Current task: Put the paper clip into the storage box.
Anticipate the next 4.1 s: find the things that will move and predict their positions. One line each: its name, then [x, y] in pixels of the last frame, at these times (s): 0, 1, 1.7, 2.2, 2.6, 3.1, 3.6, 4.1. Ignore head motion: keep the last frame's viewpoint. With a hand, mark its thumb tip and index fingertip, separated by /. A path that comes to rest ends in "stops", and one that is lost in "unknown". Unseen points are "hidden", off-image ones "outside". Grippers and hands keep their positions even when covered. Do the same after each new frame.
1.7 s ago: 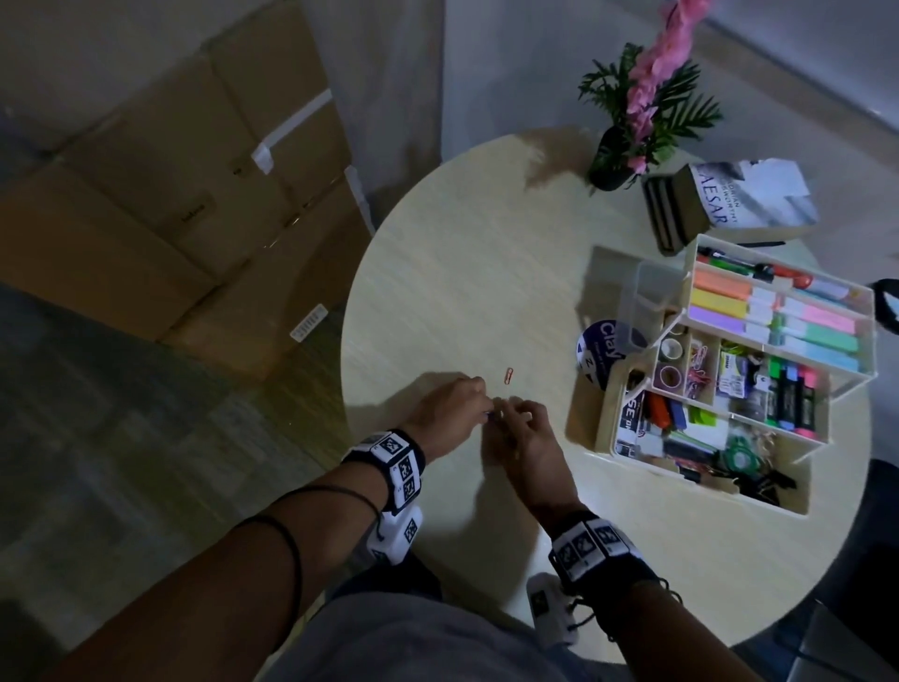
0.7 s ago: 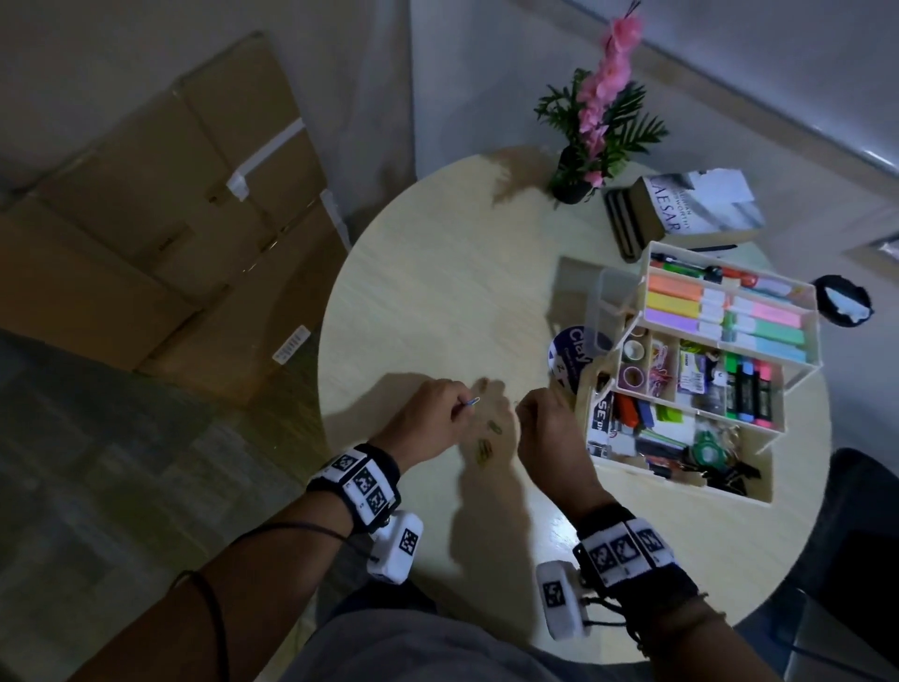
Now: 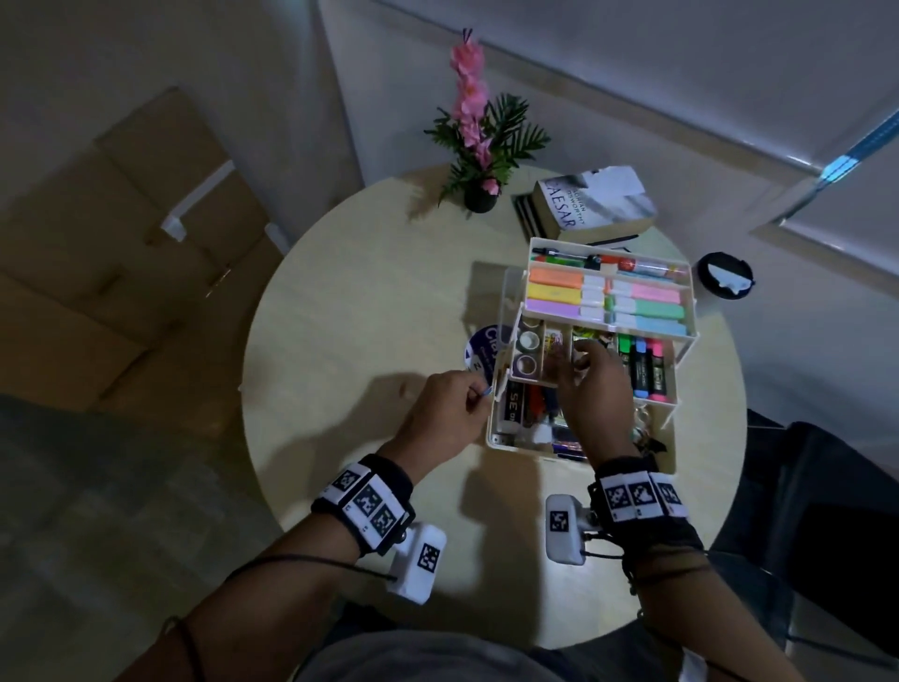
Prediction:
red paper clip: [403, 389] [403, 389] [403, 389] [396, 414] [398, 419] [399, 425] [399, 425] hidden
pale blue paper clip: [487, 395] [519, 359] hidden hidden hidden hidden hidden hidden
left hand: [485, 397]/[483, 407] [512, 365]/[516, 364] [373, 404]/[404, 375] [396, 414]/[397, 407] [394, 416]/[390, 413] [384, 422]/[383, 410] [391, 426]/[390, 412] [399, 424]/[397, 434]
right hand: [563, 359]/[567, 356] [552, 415]/[545, 413] [400, 465]/[403, 450] [408, 447]/[407, 446] [421, 454]/[413, 440] [434, 438]/[425, 434] [415, 447]/[409, 444] [408, 449]/[406, 448]

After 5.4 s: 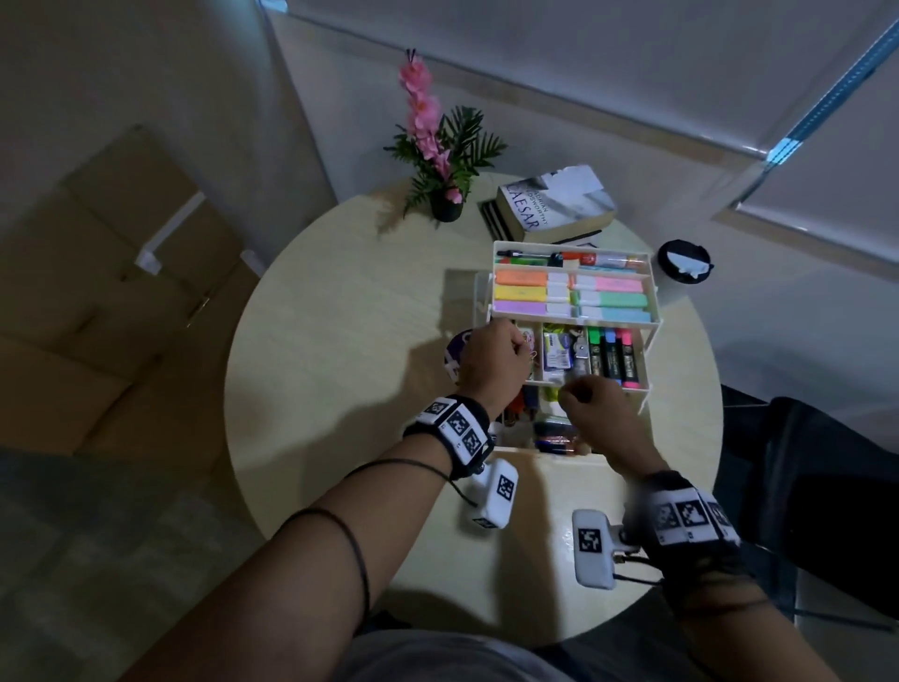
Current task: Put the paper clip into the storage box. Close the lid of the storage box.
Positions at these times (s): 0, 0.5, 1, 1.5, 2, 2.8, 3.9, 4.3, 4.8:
clear plastic tiered storage box: [566, 349] [566, 349] [566, 349] [566, 349] [565, 351] [571, 379] [575, 411] [571, 404] [572, 402]
left hand: [521, 345]/[520, 356] [501, 352]/[518, 351] [496, 371]/[517, 353] [456, 298]/[461, 307] [475, 285]/[482, 287] [490, 309]/[494, 280] [521, 453]/[523, 415] [555, 437]/[570, 383] [555, 439]/[569, 383]
right hand: [564, 394]/[568, 410] [551, 362]/[535, 359] [555, 371]/[528, 360] [632, 305]/[635, 322] [653, 309]/[653, 309] [655, 404]/[661, 400] [635, 473]/[639, 471] [563, 472]/[546, 465] [562, 468]/[556, 468]

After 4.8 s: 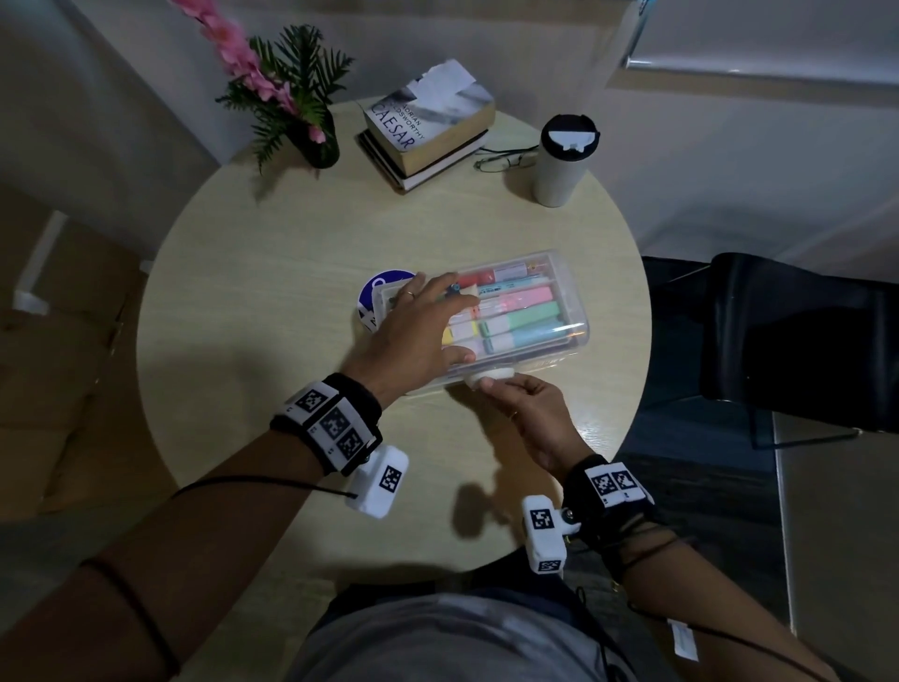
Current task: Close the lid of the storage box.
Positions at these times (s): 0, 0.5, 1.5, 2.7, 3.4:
clear plastic tiered storage box: [483, 318] [482, 318] [482, 319] [446, 257] [415, 228]
left hand: [469, 359]/[471, 299] [467, 357]/[470, 299] [469, 356]/[470, 297] [393, 262]/[388, 255] [361, 217]/[361, 228]
right hand: [484, 385]/[483, 387] [478, 387]/[482, 380] [494, 380]/[490, 373] [510, 240]/[523, 223] [474, 217]/[483, 192]

